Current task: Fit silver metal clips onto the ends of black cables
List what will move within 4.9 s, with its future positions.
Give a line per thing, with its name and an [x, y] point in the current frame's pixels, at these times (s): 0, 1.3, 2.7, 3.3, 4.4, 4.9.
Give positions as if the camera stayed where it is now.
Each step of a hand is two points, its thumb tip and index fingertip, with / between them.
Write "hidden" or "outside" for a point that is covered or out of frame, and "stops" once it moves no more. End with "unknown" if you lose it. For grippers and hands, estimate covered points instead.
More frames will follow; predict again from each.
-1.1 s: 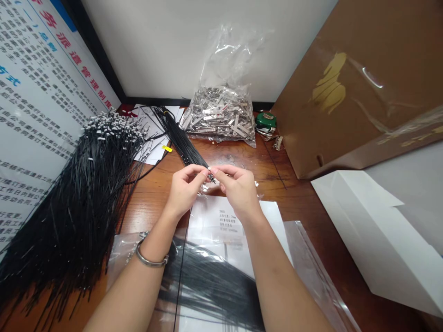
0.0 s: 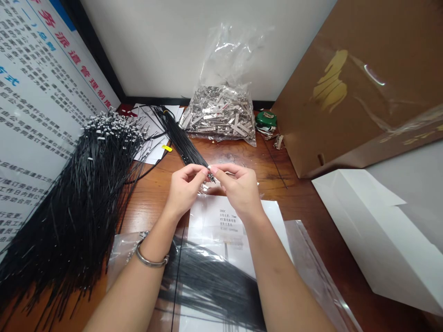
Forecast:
thin black cable: [181, 251] [172, 250] [208, 180] [209, 180] hidden hidden
small silver metal clip: [210, 170] [207, 172] [211, 177] [211, 177] [213, 180] [213, 181]
left hand: [209, 170]/[209, 175] [207, 171]/[209, 175] [211, 178]/[210, 184] [213, 179]/[210, 184] [215, 181]/[210, 189] [217, 181]/[211, 190]
right hand: [211, 168]/[209, 170] [211, 172]/[206, 173] [212, 177]/[213, 180] [213, 177]/[213, 180] [214, 180]/[215, 185] [215, 181]/[217, 192]

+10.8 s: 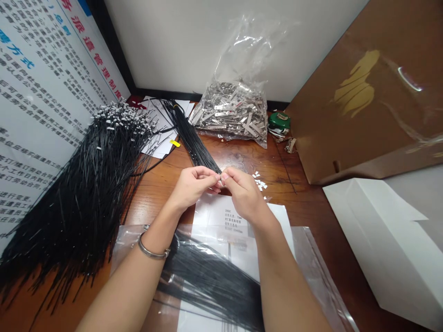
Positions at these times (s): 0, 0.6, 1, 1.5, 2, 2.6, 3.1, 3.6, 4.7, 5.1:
small silver metal clip: [221, 177] [219, 179] [219, 179] [221, 175] [220, 174] [219, 169] [223, 169] [219, 166] stops
left hand: [227, 178]/[219, 180] [223, 180]/[217, 182] [222, 181]/[217, 182] [225, 173]/[218, 176] [221, 170]/[219, 172] [220, 169]/[216, 169] [215, 163]/[212, 160] [220, 168]/[214, 162] [218, 164]/[214, 159] [221, 168]/[217, 157]
right hand: [222, 174]/[226, 187] [223, 177]/[229, 189] [223, 179]/[226, 189] [224, 172]/[223, 184] [221, 175]/[221, 185] [218, 171]/[216, 176] [223, 168]/[223, 172] [220, 167]/[220, 171] [223, 163]/[223, 166] [223, 164]/[223, 168]

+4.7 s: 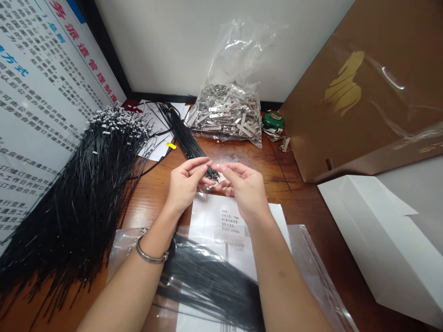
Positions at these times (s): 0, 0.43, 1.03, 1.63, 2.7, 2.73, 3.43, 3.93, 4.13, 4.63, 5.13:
left hand: [212, 166]/[209, 161] [216, 170]/[211, 159] [212, 165]/[213, 173] [214, 166]/[209, 169] [211, 170]/[211, 172] stops

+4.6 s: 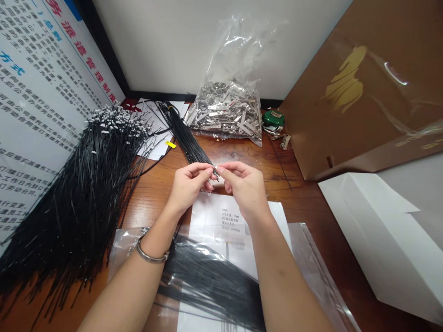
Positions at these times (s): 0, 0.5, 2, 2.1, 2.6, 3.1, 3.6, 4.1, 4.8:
small silver metal clip: [215, 168] [217, 169] [218, 170] [218, 171] [216, 172] [216, 175] stops
left hand: [217, 169]/[214, 169] [218, 171]/[213, 172] [221, 173]/[217, 176] [220, 173]/[217, 176] [221, 172]/[216, 176] [218, 176]/[214, 178] stops
right hand: [216, 168]/[219, 169] [218, 169]/[220, 169] [219, 172]/[219, 173] [219, 172]/[220, 173] [217, 172]/[220, 174] [215, 175]/[218, 176] stops

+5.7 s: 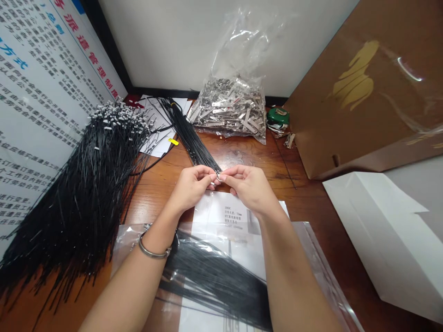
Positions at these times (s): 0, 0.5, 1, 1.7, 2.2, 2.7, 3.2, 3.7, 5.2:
left hand: [220, 176]/[217, 179] [217, 176]/[216, 179] [217, 177]/[218, 179] [218, 176]/[217, 178] [216, 178]/[217, 179] [216, 179]/[217, 180] [216, 178]/[216, 181] [218, 173]/[214, 176] [218, 169]/[212, 172]
right hand: [216, 176]/[222, 177] [215, 175]/[220, 176] [217, 177]/[221, 178] [217, 176]/[221, 178] [218, 178]/[219, 179] [217, 178]/[220, 179] [217, 178]/[220, 179] [215, 173]/[218, 174] [214, 171]/[214, 172]

